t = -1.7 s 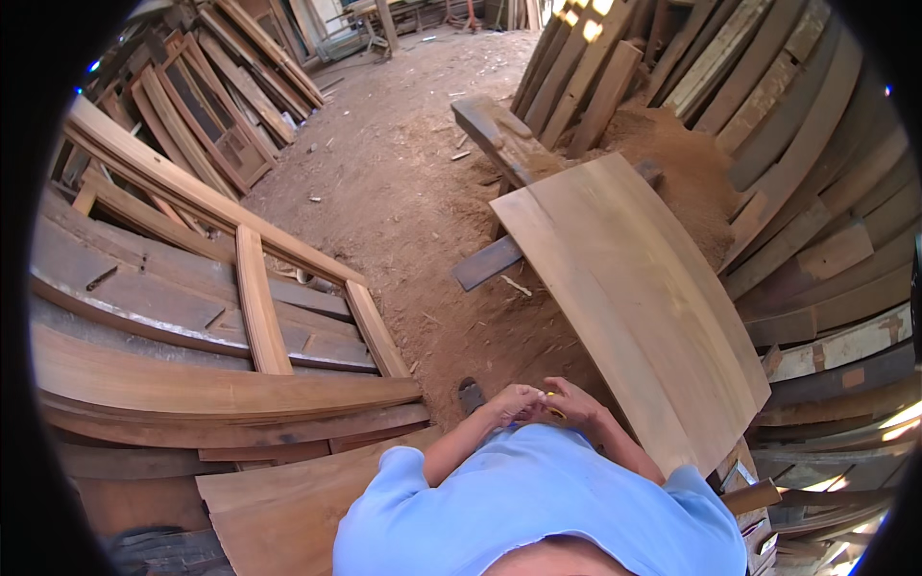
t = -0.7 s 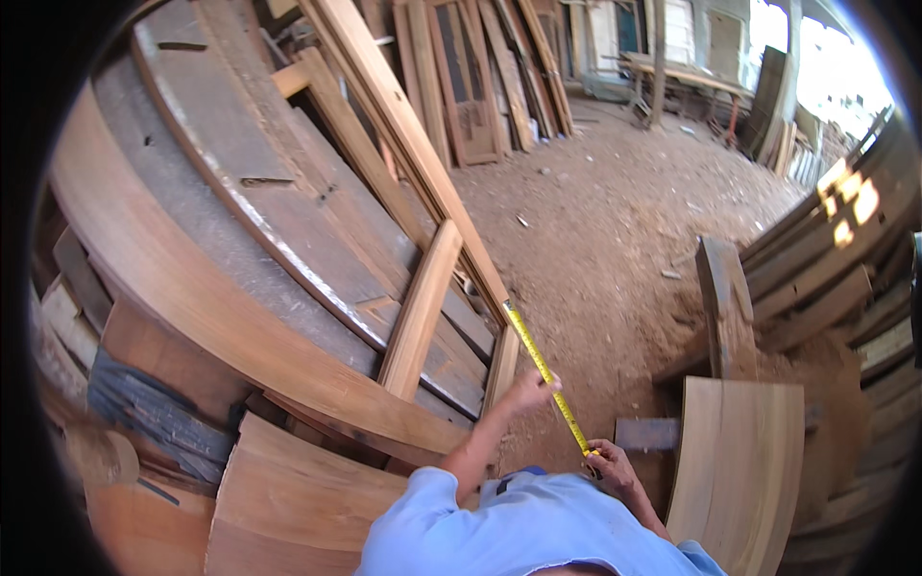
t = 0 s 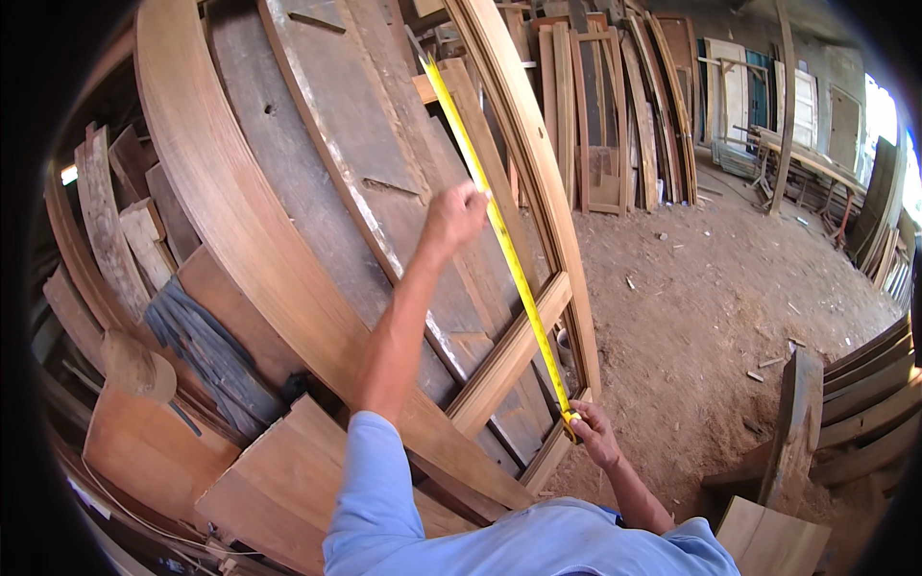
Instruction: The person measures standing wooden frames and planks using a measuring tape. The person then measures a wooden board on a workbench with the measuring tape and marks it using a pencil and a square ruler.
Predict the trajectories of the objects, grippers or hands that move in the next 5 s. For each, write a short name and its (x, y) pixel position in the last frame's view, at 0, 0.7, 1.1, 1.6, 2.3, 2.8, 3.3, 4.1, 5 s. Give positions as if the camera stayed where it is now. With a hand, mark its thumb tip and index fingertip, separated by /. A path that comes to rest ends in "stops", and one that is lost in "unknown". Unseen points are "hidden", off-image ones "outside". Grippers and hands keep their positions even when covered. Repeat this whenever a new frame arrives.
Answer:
yellow tape measure: (573, 423) (554, 319) (577, 281) (577, 257) (576, 250) (573, 242) (574, 238) (583, 267) (580, 270)
left hand: (488, 192)/(479, 210) (500, 140)/(490, 153) (483, 73)/(478, 84) (480, 65)/(473, 74) (467, 63)/(461, 71) (463, 57)/(456, 64) (464, 53)/(460, 60) (419, 36)/(416, 40) (412, 35)/(410, 40)
right hand: (571, 420)/(569, 405) (552, 320)/(545, 312) (569, 295)/(564, 287) (563, 278)/(558, 273) (562, 272)/(556, 267) (561, 264)/(555, 260) (560, 262)/(554, 259) (560, 305)/(564, 294) (555, 304)/(562, 294)

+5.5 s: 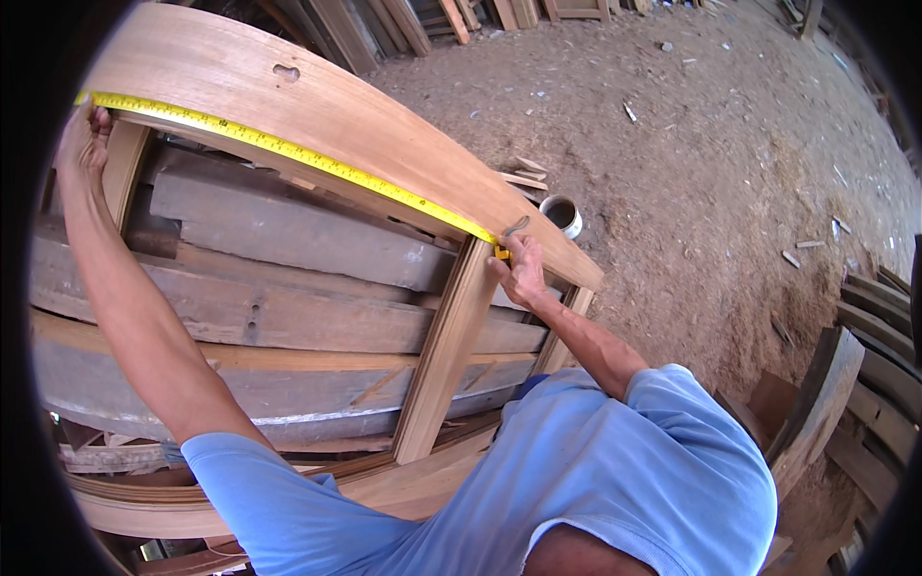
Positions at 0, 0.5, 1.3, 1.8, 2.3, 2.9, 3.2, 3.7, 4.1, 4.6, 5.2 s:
yellow tape measure: (501, 252) (499, 255) (501, 252) (503, 255) (508, 268) (512, 334) (501, 377) (479, 441) (455, 502) (399, 503) (372, 557)
right hand: (490, 264)/(500, 240) (489, 264)/(498, 241) (491, 264)/(498, 241) (492, 265)/(500, 242) (507, 262)/(513, 245) (516, 332)/(511, 315) (505, 385)/(500, 369) (475, 433)/(466, 428) (488, 432)/(480, 430) (419, 440)/(411, 435) (402, 488)/(395, 475)

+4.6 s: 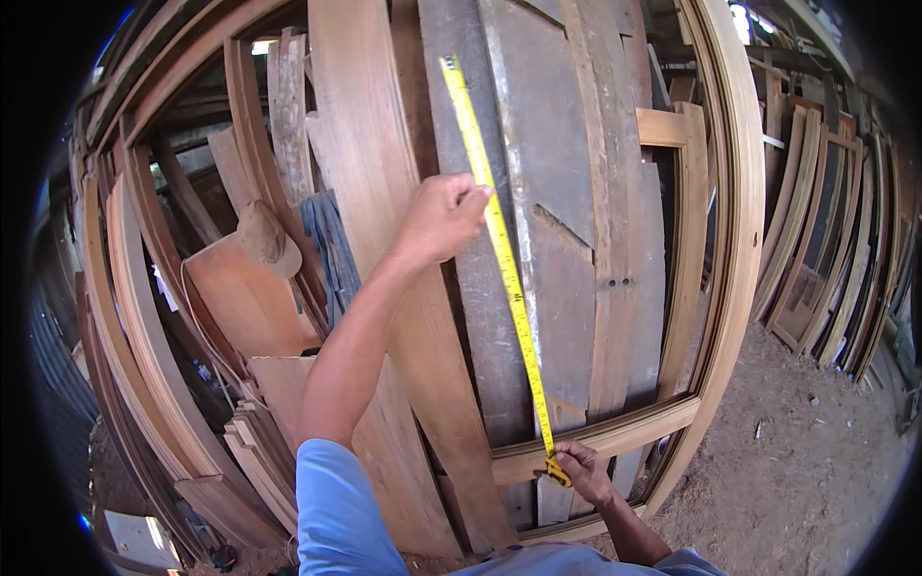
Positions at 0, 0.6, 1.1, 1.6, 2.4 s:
yellow tape measure: (558, 471) (449, 487) (438, 431) (442, 427) (448, 423)
left hand: (477, 182)/(470, 205) (404, 46)/(400, 66) (402, 72)/(389, 65) (406, 80)/(409, 57) (421, 83)/(437, 66)
right hand: (555, 462)/(548, 454) (478, 478)/(481, 465) (462, 417)/(466, 404) (472, 415)/(476, 401) (474, 409)/(476, 397)

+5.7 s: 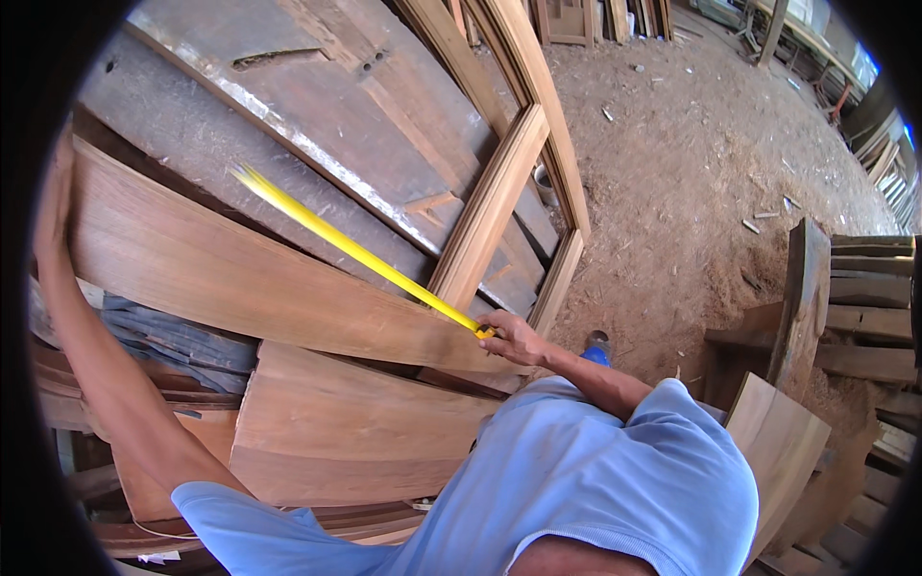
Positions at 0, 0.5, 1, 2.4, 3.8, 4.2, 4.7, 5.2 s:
yellow tape measure: (487, 333) hidden hidden (483, 436) outside outside outside outside
right hand: (477, 345)/(473, 328) (582, 342)/(580, 333) (607, 314)/(615, 309) (487, 448)/(488, 440) outside outside outside outside

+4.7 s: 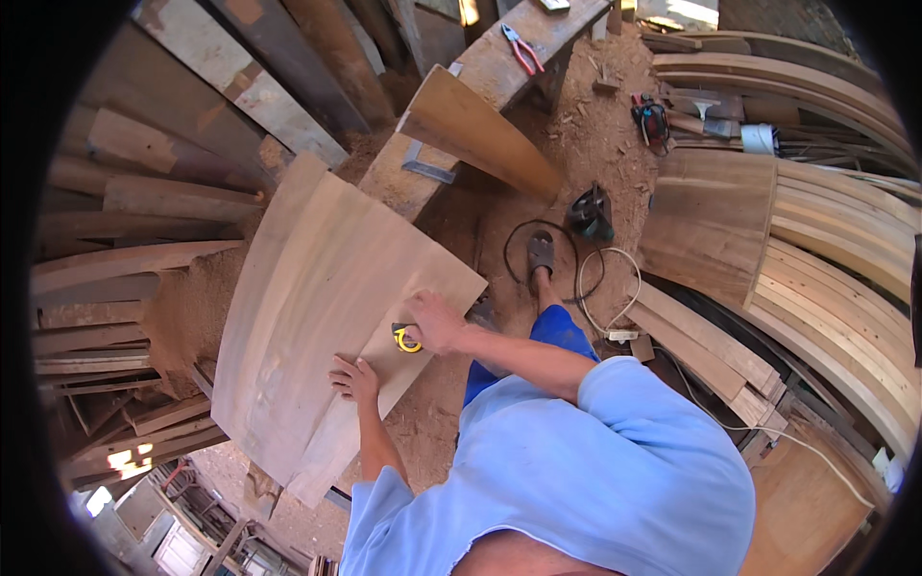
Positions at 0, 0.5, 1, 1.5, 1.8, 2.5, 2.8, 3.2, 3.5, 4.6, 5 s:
yellow tape measure: (408, 337) (412, 340) (412, 340) (412, 340) (412, 340) (412, 340) (410, 338) (415, 305) (385, 286) (297, 315) (252, 307)
black pencil: hidden hidden (470, 110) (470, 110) (482, 99) (446, 180) (430, 224) (410, 281) (385, 258) (315, 291) (261, 295)
short brown wooden plank: (483, 137) (483, 137) (550, 97) (543, 88) stops
left hand: (364, 354)/(336, 353) (354, 296)/(327, 309) (355, 302)/(328, 315) (357, 305)/(330, 320) (362, 295)/(334, 310) (366, 283)/(336, 290) (368, 336)/(339, 336) (372, 345)/(341, 346) (374, 353)/(342, 353) (261, 387)/(265, 386) (276, 341)/(262, 353)
right hand: (414, 330)/(414, 304) (472, 103)/(481, 73) (554, 53)/(541, 52) (500, 97)/(505, 90) (487, 110)/(491, 95) (437, 299)/(430, 274) (427, 341)/(410, 303) (419, 287)/(421, 289) (395, 265)/(390, 268) (335, 303)/(324, 288) (271, 303)/(267, 290)

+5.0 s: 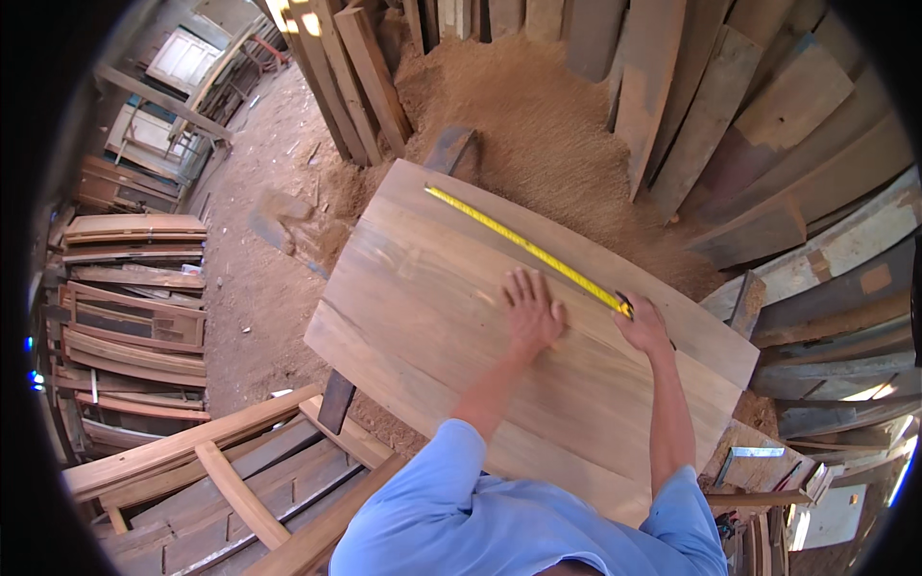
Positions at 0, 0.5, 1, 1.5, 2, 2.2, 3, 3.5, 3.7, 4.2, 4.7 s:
yellow tape measure: (624, 305) (571, 241) (604, 256) (736, 348) (768, 365) stops
black pencil: (624, 298) (568, 235) (605, 246) (738, 334) (762, 351) (760, 349) (752, 398) (749, 381) stops
left hand: (549, 298)/(524, 268) (558, 303)/(535, 270) (561, 306)/(543, 273) (581, 294)/(577, 262) (686, 314)/(686, 310) (684, 313)/(683, 310) (723, 343)/(722, 337) (728, 343)/(727, 340) stops
right hand: (616, 314)/(622, 296) (564, 252)/(573, 242) (593, 266)/(606, 251) (721, 351)/(737, 337) (751, 371)/(759, 361) (748, 371)/(755, 362) (755, 387)/(757, 372) (746, 367)/(747, 361) (738, 367)/(742, 363) stops

